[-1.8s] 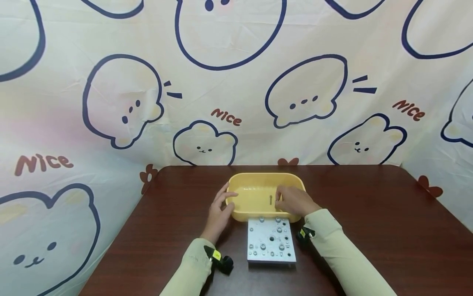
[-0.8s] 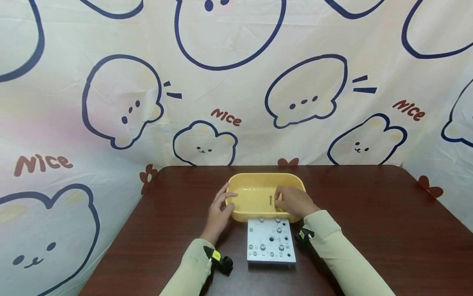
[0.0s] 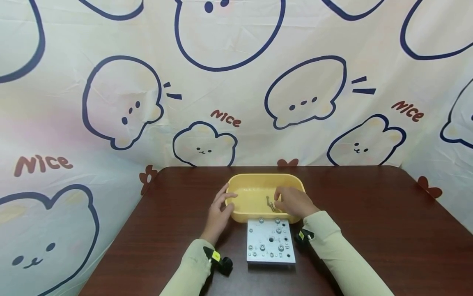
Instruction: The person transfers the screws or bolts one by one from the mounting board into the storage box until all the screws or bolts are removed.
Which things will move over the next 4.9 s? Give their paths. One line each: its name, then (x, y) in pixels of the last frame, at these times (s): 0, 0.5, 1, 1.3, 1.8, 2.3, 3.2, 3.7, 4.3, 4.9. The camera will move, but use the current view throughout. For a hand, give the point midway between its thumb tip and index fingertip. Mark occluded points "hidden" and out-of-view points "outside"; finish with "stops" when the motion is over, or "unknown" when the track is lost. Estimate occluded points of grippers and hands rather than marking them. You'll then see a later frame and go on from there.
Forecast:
right hand: (272, 203) (271, 201) (271, 199) (270, 199) (271, 193) (270, 189) (271, 210) (267, 235) (268, 251) (267, 256)

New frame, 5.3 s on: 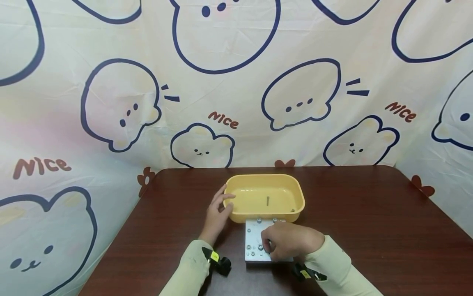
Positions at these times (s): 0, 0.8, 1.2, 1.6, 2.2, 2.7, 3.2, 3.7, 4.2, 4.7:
small silver screw: (269, 253) hidden hidden hidden hidden (269, 254) (268, 253) (266, 247) (262, 235) (263, 221)
right hand: (266, 256) (266, 256) (265, 254) (266, 253) (267, 251) (265, 248) (262, 245) (261, 241) (257, 229) (260, 218)

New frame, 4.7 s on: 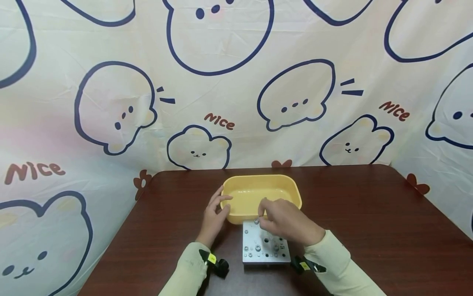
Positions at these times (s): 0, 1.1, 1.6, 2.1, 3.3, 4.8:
small silver screw: (259, 222) (270, 207) (272, 204) (275, 202) (274, 204) (269, 204)
right hand: (256, 219) (268, 205) (271, 203) (273, 200) (268, 203) (269, 203)

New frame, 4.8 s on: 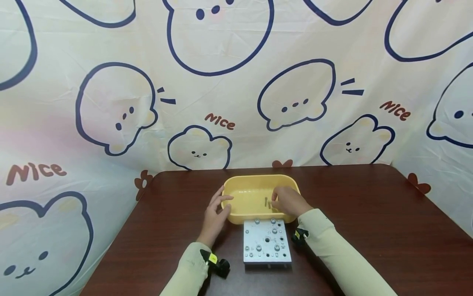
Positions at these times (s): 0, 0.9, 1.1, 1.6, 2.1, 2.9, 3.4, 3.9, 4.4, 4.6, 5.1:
right hand: (269, 203) (270, 203) (269, 202) (266, 197) (262, 209) (247, 249) (247, 256) stops

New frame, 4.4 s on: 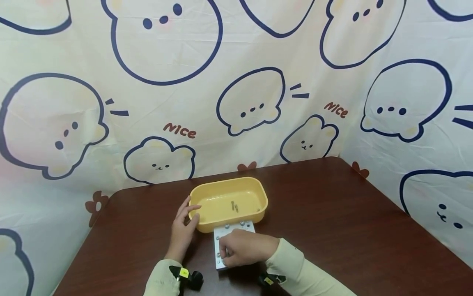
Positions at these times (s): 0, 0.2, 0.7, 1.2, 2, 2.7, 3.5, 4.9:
small silver screw: (223, 260) (223, 260) (223, 260) (223, 261) (223, 261) (224, 253) (230, 230) (244, 207)
right hand: (219, 261) (219, 261) (219, 260) (219, 260) (219, 258) (217, 244) (226, 225) (242, 203)

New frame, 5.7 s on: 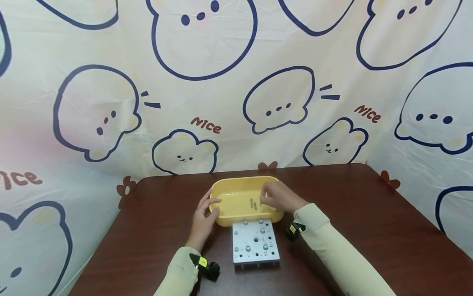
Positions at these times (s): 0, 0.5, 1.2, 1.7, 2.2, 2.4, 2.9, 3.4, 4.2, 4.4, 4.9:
right hand: (260, 200) (259, 204) (259, 207) (258, 207) (259, 207) (259, 207) (258, 208) (255, 203) (252, 203) (249, 207) (239, 223)

